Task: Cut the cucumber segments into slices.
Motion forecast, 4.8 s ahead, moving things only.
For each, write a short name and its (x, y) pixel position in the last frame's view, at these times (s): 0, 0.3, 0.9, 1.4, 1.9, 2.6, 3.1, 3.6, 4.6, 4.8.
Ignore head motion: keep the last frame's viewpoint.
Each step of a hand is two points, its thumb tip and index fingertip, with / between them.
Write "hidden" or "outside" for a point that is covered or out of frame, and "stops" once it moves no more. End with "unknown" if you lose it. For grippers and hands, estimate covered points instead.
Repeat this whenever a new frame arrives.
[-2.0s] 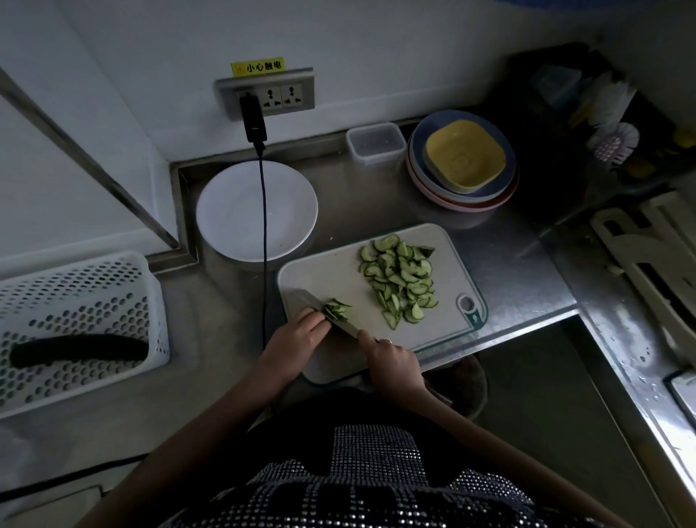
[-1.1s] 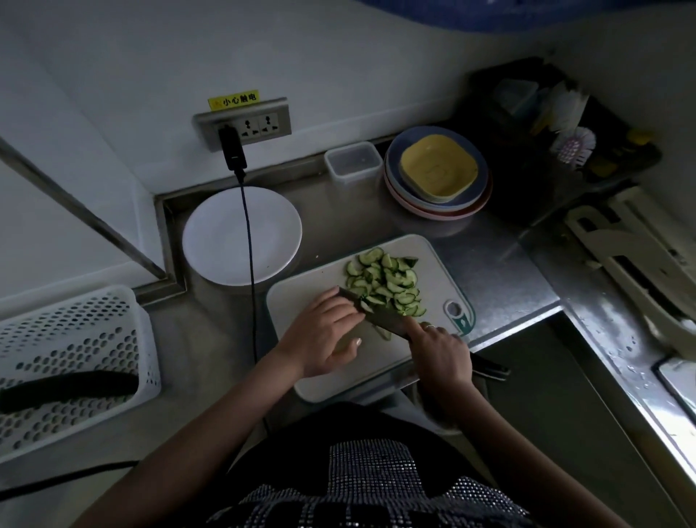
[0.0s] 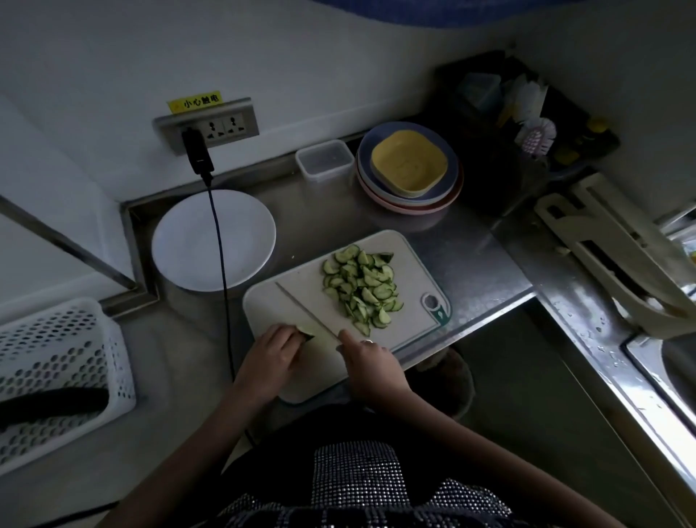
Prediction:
cleaver with black handle: (312, 316) (300, 335) (303, 337) (300, 336) (305, 336) (306, 339) (307, 336) (311, 325) (304, 338) (304, 338)
right hand: (337, 348)/(343, 341) (336, 363)/(328, 348) (338, 364)/(331, 352) (343, 366)/(331, 347) (349, 363)/(334, 346) (338, 364)/(336, 356) (347, 368)/(339, 357) (338, 356)/(345, 354) (342, 369)/(335, 359) (345, 368)/(336, 357)

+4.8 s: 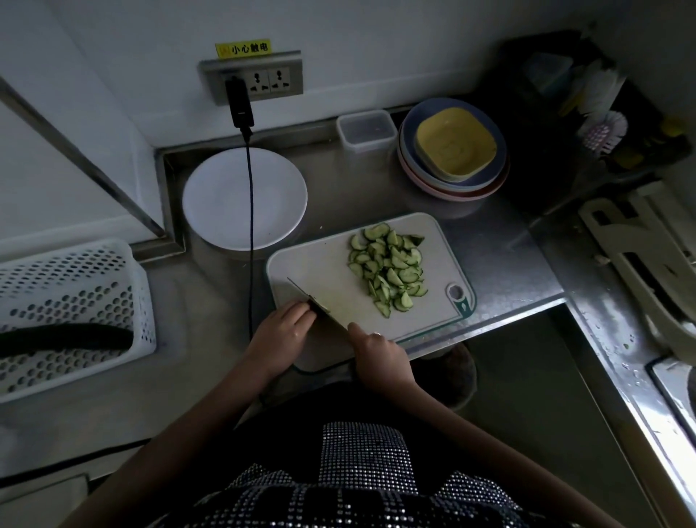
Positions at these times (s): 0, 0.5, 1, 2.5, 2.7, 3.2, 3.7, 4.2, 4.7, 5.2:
cleaver with black handle: (324, 310) (341, 297) (351, 294) (339, 293) (337, 292) (343, 290) (339, 291) (336, 290) (335, 292) (344, 289)
cucumber segment: (313, 306) (330, 296) stops
left hand: (303, 323)/(310, 317) (306, 319)/(319, 304) (309, 321)/(321, 301) (314, 326)/(321, 307) stops
right hand: (361, 346)/(354, 333) (365, 331)/(362, 326) (376, 332)/(375, 331) (355, 326)/(362, 333) (353, 326)/(361, 331) (360, 327)/(368, 333) (356, 325)/(364, 331) (355, 323)/(364, 329) (352, 325)/(361, 329) (360, 323)/(365, 326)

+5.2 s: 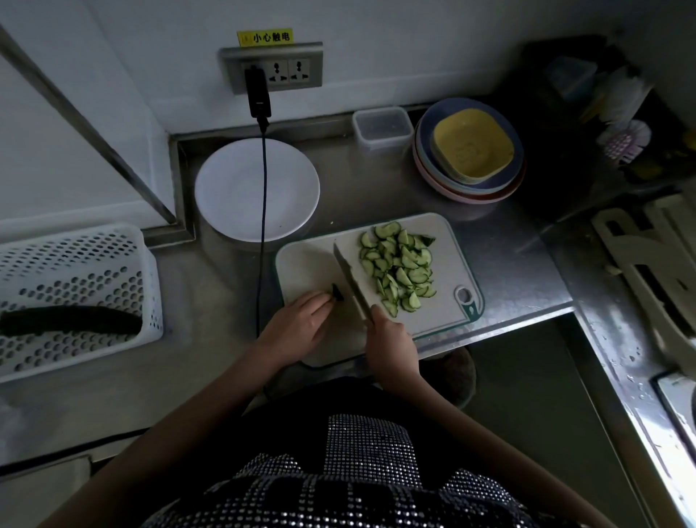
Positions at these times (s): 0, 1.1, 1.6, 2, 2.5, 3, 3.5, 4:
cleaver with black handle: (353, 286) (338, 290) (367, 293) (392, 295) (413, 302) (426, 296) (424, 300) (430, 278)
left hand: (321, 324)/(328, 306) (320, 329)/(322, 311) (321, 323)/(330, 300) (365, 320)/(368, 293) (390, 291)/(393, 284) (392, 279)/(391, 288) (403, 269)/(400, 259) (331, 305)/(340, 296)
right hand: (368, 321)/(372, 325) (363, 329)/(362, 328) (402, 320)/(399, 308) (424, 311)/(420, 290) (452, 336)/(450, 303) (465, 325)/(465, 298) (464, 331)/(466, 306) (453, 307)/(461, 311)

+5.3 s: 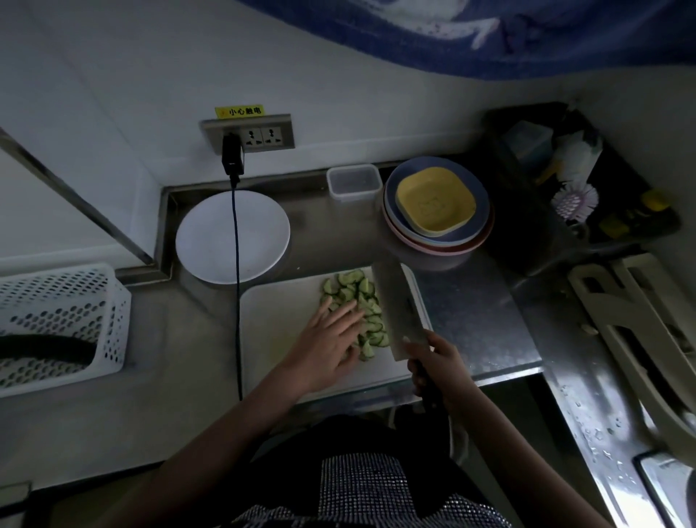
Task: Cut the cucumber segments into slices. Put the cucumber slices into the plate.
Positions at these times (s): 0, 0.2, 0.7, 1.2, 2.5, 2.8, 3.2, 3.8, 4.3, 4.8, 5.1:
cleaver with black handle: (399, 310) (435, 305) (399, 295) (403, 289) (400, 300) (402, 307) (390, 319) (369, 279) (316, 248) (346, 242) (395, 311)
pile of cucumber slices: (358, 310) (358, 310) (358, 310) (358, 310) (358, 310) (358, 310) (357, 304) (347, 250) (283, 249) (276, 250) (276, 250)
left hand: (356, 348)/(360, 326) (317, 351)/(316, 340) (384, 331)/(387, 307) (347, 316)/(348, 295) (313, 304)/(314, 295) (383, 339)/(360, 291) (393, 324)/(387, 294) (370, 260)/(362, 240) (296, 239)/(287, 239) (298, 268)/(299, 251) (343, 304)/(339, 285)
right hand: (404, 343)/(406, 347) (439, 333)/(435, 341) (414, 318)/(415, 330) (420, 326)/(418, 328) (414, 327)/(414, 342) (409, 327)/(404, 341) (396, 333)/(388, 350) (374, 277)/(367, 301) (329, 255)/(325, 273) (360, 256)/(354, 277) (405, 332)/(398, 352)

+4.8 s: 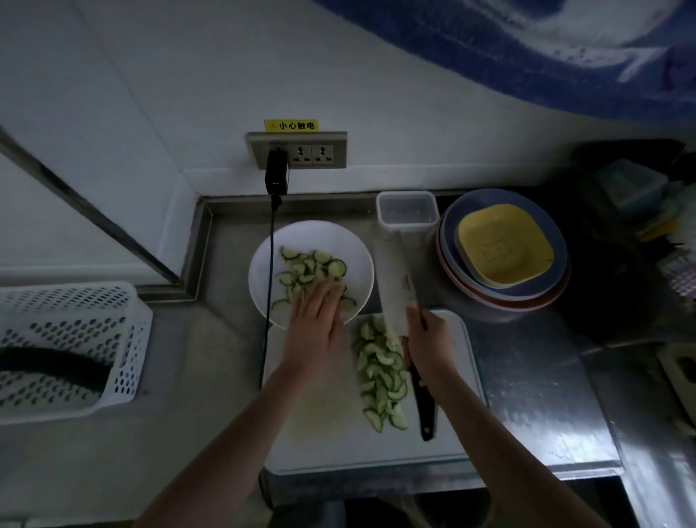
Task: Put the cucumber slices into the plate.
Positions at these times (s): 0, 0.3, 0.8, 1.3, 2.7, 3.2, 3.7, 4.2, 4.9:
cleaver with black handle: (394, 285) (444, 374) (444, 424) (414, 441) (352, 283) (351, 280) (353, 287) (360, 284) (402, 290)
left hand: (335, 309)/(338, 287) (383, 357)/(379, 331) (397, 345)/(404, 322) (392, 363)/(402, 339) (348, 273)/(350, 244) (341, 276)/(341, 252) (327, 274)/(316, 246) (337, 314)/(341, 301) (336, 300)/(331, 279)
right hand: (409, 304)/(399, 327) (454, 403)/(444, 427) (446, 463)/(428, 470) (395, 469)/(368, 484) (344, 308)/(327, 323) (354, 302)/(339, 322) (361, 312)/(347, 329) (366, 301)/(354, 320) (408, 317)/(398, 338)

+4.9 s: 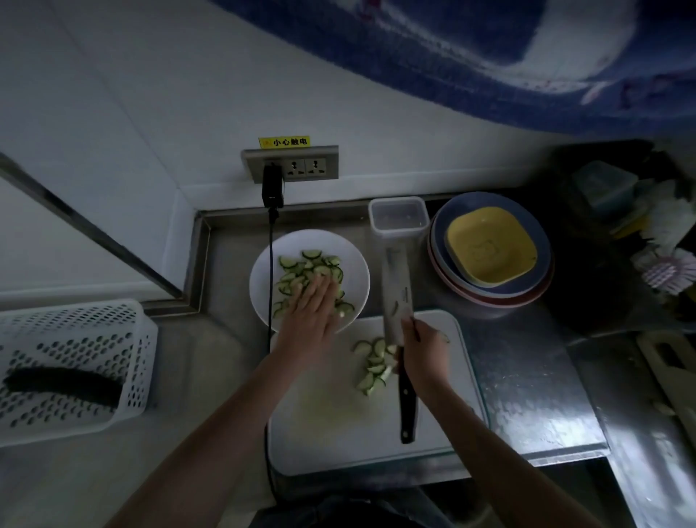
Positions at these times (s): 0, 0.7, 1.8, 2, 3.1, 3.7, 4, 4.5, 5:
cleaver with black handle: (397, 294) (423, 345) (388, 386) (393, 364) (356, 288) (356, 292) (360, 289) (350, 287) (379, 284)
left hand: (335, 307)/(329, 286) (362, 380)/(346, 349) (388, 360)/(368, 336) (397, 340)/(375, 310) (323, 316)/(308, 281) (325, 324)/(348, 296) (307, 327)/(318, 289) (299, 313)/(277, 278) (302, 306)/(265, 285)
right hand: (404, 319)/(396, 340) (432, 367)/(431, 391) (390, 410)/(390, 438) (396, 391)/(387, 417) (369, 304)/(360, 320) (369, 304)/(361, 323) (373, 303)/(364, 321) (357, 296)/(353, 318) (389, 295)/(384, 316)

